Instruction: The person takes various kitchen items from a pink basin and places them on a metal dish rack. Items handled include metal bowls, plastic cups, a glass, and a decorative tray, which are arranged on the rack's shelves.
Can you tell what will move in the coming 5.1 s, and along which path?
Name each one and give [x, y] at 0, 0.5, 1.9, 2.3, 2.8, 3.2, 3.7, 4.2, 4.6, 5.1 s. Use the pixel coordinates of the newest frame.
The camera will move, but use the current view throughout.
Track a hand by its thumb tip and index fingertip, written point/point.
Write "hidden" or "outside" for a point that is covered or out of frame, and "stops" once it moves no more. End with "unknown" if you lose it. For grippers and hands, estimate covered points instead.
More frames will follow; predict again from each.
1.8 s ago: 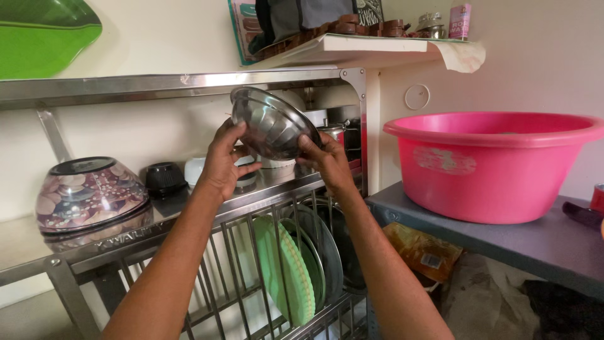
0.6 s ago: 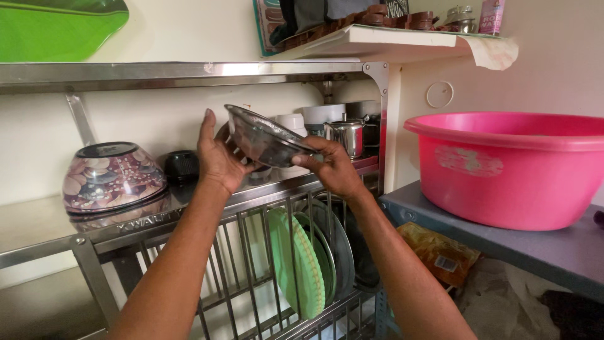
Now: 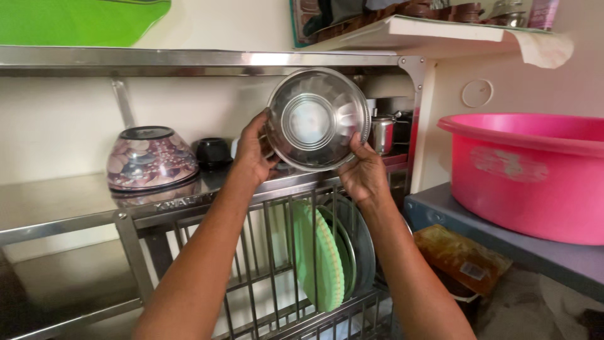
nested steel bowls: [316, 119] [275, 129] outside outside [9, 198] [2, 190] outside [16, 195] [4, 191] [31, 213]
left hand: [265, 111]/[274, 124] [237, 114]/[241, 118] outside [19, 207]/outside [16, 217]/outside [27, 219]/outside [7, 203]/outside [41, 208]/[28, 167] [28, 197]/[35, 154] [183, 133]/[202, 114]
right hand: [357, 133]/[353, 129] [320, 131]/[314, 127] [79, 165]/[69, 171] [55, 167]/[52, 173] [18, 180]/[58, 162] [14, 189]/[45, 175] [6, 192]/[15, 178] [47, 217]/[37, 211] [37, 207]/[27, 198] [185, 141]/[184, 133]

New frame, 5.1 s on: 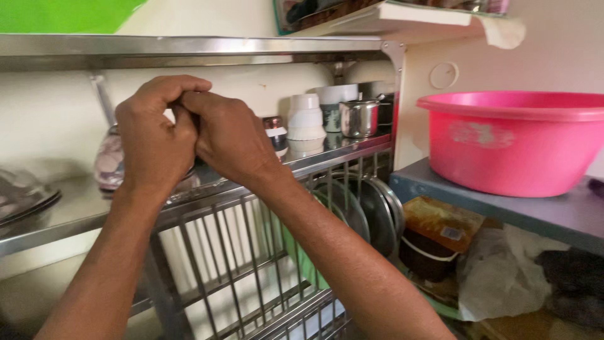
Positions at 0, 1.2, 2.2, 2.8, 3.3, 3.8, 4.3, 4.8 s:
red mug with steel lining: hidden outside outside outside outside [510, 68] [388, 102] [350, 117]
left hand: [181, 105]/[202, 83] [506, 123]/[501, 120] outside outside outside [538, 93]/[514, 47] [417, 124]/[388, 79] [365, 137]/[337, 94]
right hand: [185, 114]/[181, 106] [564, 119]/[555, 117] outside outside outside [542, 86]/[530, 77] [411, 111]/[405, 111] [366, 121]/[367, 121]

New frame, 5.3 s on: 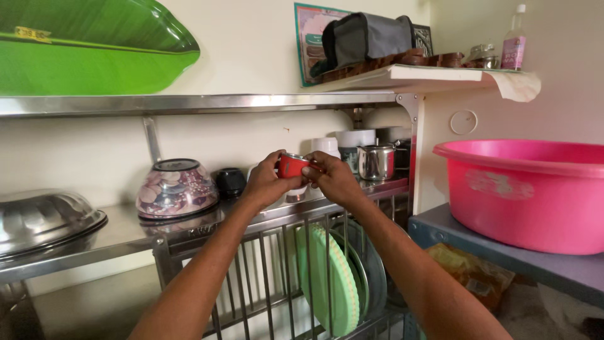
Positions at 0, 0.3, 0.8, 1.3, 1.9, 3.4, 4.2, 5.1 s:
red mug with steel lining: [293, 167] [288, 164] [309, 168] [319, 141] [327, 131] [321, 137] [325, 136] [329, 137]
left hand: [305, 181]/[286, 152] [294, 179]/[279, 149] [308, 184]/[295, 154] [278, 163]/[280, 144] [292, 160]/[292, 135] [320, 160]/[317, 135] [335, 164]/[319, 147] [344, 160]/[325, 152]
right hand: [304, 169]/[305, 162] [293, 164]/[300, 152] [309, 165]/[318, 158] [315, 140]/[329, 134] [324, 129]/[336, 127] [334, 138]/[326, 129] [339, 131]/[333, 130] [343, 136]/[336, 131]

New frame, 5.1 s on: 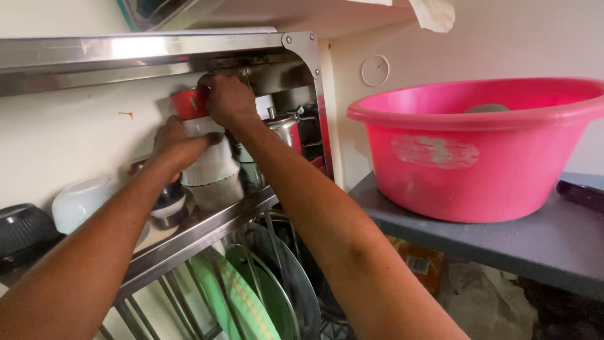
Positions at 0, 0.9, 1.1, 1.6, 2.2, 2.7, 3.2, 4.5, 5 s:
red mug with steel lining: [191, 103] [191, 102] [190, 98] [221, 73] [230, 90] [229, 91] [245, 87] stops
left hand: [220, 138]/[189, 128] [208, 129]/[189, 122] [206, 127]/[190, 126] [209, 129]/[185, 129] [220, 137]/[170, 94] [201, 115]/[188, 75] [213, 113]/[224, 87] [477, 118]/[462, 119] [432, 141]/[418, 142]
right hand: [213, 97]/[200, 90] [212, 94]/[209, 81] [207, 86]/[206, 82] [231, 62]/[237, 55] [245, 66]/[255, 72] [245, 66]/[255, 73] [304, 109]/[292, 84] [529, 113]/[508, 112] [510, 114]/[492, 110]

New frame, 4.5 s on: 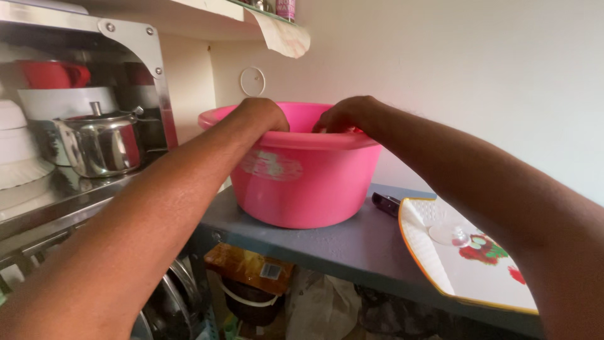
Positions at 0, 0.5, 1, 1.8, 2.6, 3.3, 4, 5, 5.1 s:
lime green plastic cup: hidden hidden hidden hidden [278, 83] [87, 122] outside outside outside
left hand: [279, 144]/[272, 144] [248, 164]/[240, 164] [255, 158]/[244, 157] [272, 146]/[258, 148] [259, 58]/[273, 64] [62, 91]/[27, 42] outside outside outside
right hand: [315, 143]/[305, 141] [304, 143]/[295, 137] [314, 135]/[307, 128] [315, 132]/[308, 124] [313, 120]/[310, 111] [91, 161]/[79, 104] outside outside outside

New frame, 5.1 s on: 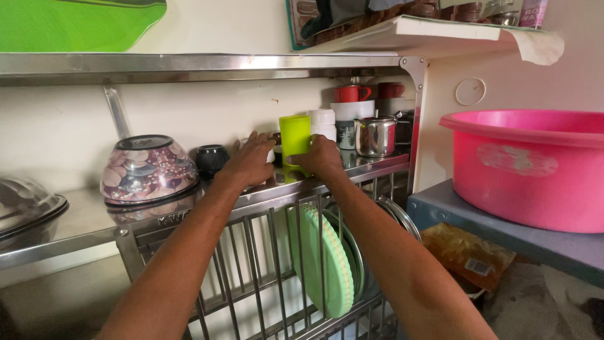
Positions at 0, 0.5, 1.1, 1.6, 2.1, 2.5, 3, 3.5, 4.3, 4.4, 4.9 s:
lime green plastic cup: [295, 140] [302, 140] [299, 138] [304, 141] [275, 110] [246, 109] [255, 109] [309, 130] [302, 140] [305, 139] [349, 138]
left hand: [266, 168]/[273, 140] [266, 166]/[274, 142] [285, 170]/[290, 155] [242, 136]/[251, 122] [231, 142]/[236, 116] [250, 157]/[237, 135] [248, 151]/[239, 126] [279, 158]/[282, 139] [285, 158]/[288, 142] [293, 157]/[296, 141] [337, 157]/[333, 142]
right hand: [289, 163]/[312, 148] [301, 159]/[321, 142] [296, 161]/[318, 151] [296, 156]/[320, 143] [268, 125]/[282, 114] [241, 126]/[257, 110] [249, 124]/[265, 112] [307, 144]/[318, 130] [294, 160]/[318, 145] [299, 159]/[320, 147] [350, 152]/[371, 130]

